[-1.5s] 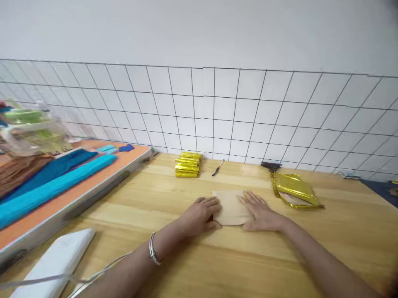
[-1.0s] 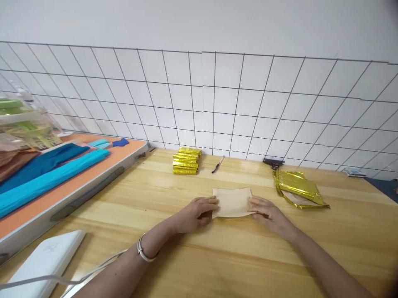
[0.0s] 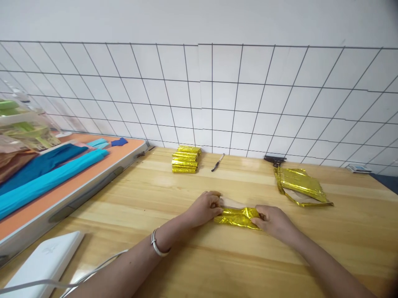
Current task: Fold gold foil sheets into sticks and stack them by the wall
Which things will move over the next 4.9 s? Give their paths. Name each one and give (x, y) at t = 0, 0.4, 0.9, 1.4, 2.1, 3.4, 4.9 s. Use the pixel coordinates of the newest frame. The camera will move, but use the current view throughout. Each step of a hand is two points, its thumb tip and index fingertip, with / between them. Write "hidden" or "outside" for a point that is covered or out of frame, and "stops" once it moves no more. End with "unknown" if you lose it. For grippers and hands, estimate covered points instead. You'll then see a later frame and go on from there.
gold foil sheet with brown paper backing: (237, 215) (240, 212) (240, 216) (244, 204) (245, 208) (241, 208) (237, 212)
left hand: (222, 210)/(219, 212) (224, 207)/(220, 210) (225, 216)/(222, 217) (224, 205)/(223, 210) (228, 208)/(224, 190) (219, 196)/(221, 202) (240, 231)/(245, 215)
right hand: (255, 219)/(260, 222) (257, 208)/(255, 206) (256, 213)/(259, 214) (259, 204)/(260, 202) (262, 202)/(260, 201) (261, 206)/(259, 210) (255, 208)/(259, 212)

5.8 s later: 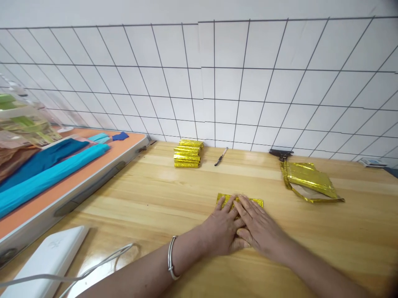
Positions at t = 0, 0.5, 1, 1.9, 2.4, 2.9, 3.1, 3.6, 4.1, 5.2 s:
left hand: (248, 245)/(253, 214) (227, 247)/(233, 212) (231, 210)/(232, 206) (225, 219)/(233, 210) (226, 224)/(226, 222) (226, 218)/(230, 215) (226, 217)/(229, 215) (226, 218)/(223, 221) (223, 215)/(221, 216) (226, 209)/(233, 195)
right hand: (239, 231)/(235, 203) (240, 236)/(236, 206) (232, 217)/(231, 200) unknown

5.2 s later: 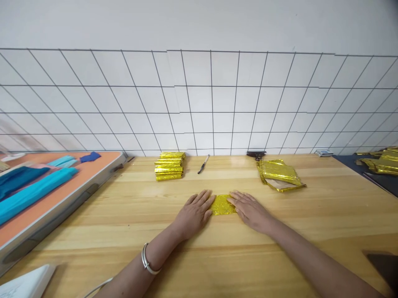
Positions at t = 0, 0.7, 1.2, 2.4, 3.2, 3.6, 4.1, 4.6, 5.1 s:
left hand: (211, 211)/(216, 197) (211, 212)/(215, 196) (211, 212)/(212, 191) (211, 212)/(210, 191) (211, 213)/(210, 191) (210, 213)/(208, 189) (203, 214)/(206, 190) (200, 213)/(205, 191) (198, 214)/(205, 191)
right hand: (238, 209)/(229, 200) (240, 209)/(233, 191) (239, 209)/(234, 190) (239, 209)/(236, 188) (237, 210)/(238, 186) stops

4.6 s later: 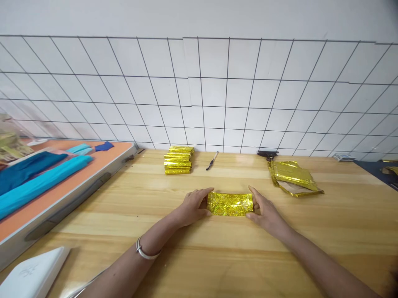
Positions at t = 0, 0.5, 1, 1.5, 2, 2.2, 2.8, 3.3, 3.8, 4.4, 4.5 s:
gold foil sheet with brown paper backing: (230, 204) (230, 204) (230, 204) (230, 201) (230, 200) (228, 204) (231, 210) (231, 209) (229, 211) stops
left hand: (208, 212)/(214, 189) (206, 212)/(214, 189) (207, 213)/(214, 189) (208, 209)/(213, 189) (206, 209)/(210, 212) (203, 212)/(211, 216) (212, 215)/(208, 222) (211, 215)/(213, 215) (224, 244)/(230, 227) (234, 262)/(233, 234) (234, 261)/(233, 233)
right hand: (250, 213)/(250, 187) (250, 214)/(250, 188) (250, 213)/(250, 188) (252, 208)/(251, 201) (252, 213)/(250, 212) (251, 224)/(248, 218) (252, 218)/(258, 227) (250, 217)/(258, 223) stops

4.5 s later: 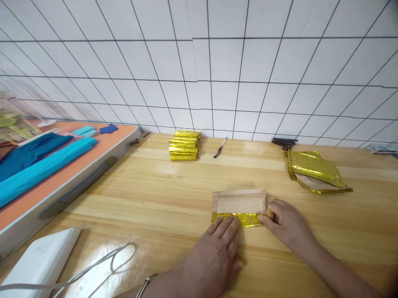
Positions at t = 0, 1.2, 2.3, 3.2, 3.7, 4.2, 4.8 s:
gold foil sheet with brown paper backing: (239, 208) (240, 208) (241, 210) (241, 210) (241, 211) (250, 225) (233, 222)
left hand: (245, 263)/(244, 230) (245, 261)/(246, 228) (243, 269)/(245, 230) (240, 263)/(239, 230) (233, 265)/(233, 235) (244, 238)/(234, 217) (228, 208)/(228, 212)
right hand: (262, 215)/(273, 222) (268, 218)/(275, 222) (268, 248)/(260, 231) (256, 257)/(250, 227) (277, 252)/(273, 234) (280, 277)/(262, 265) (264, 224)/(251, 221)

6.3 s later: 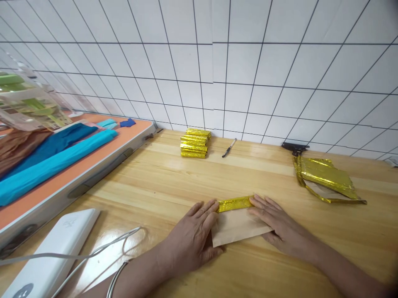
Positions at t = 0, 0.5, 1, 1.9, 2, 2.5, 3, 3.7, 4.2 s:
gold foil sheet with brown paper backing: (239, 220) (238, 212) stops
left hand: (221, 250)/(220, 220) (216, 220)/(222, 212) (216, 222)/(219, 218) (217, 227)/(225, 215) (216, 227)/(224, 214) (218, 227)/(227, 216) (219, 227)/(226, 219) (227, 223)/(226, 227) (229, 227)/(240, 214)
right hand: (265, 229)/(250, 212) (261, 219)/(254, 217) (255, 214)/(258, 214) (260, 211)/(249, 205) stops

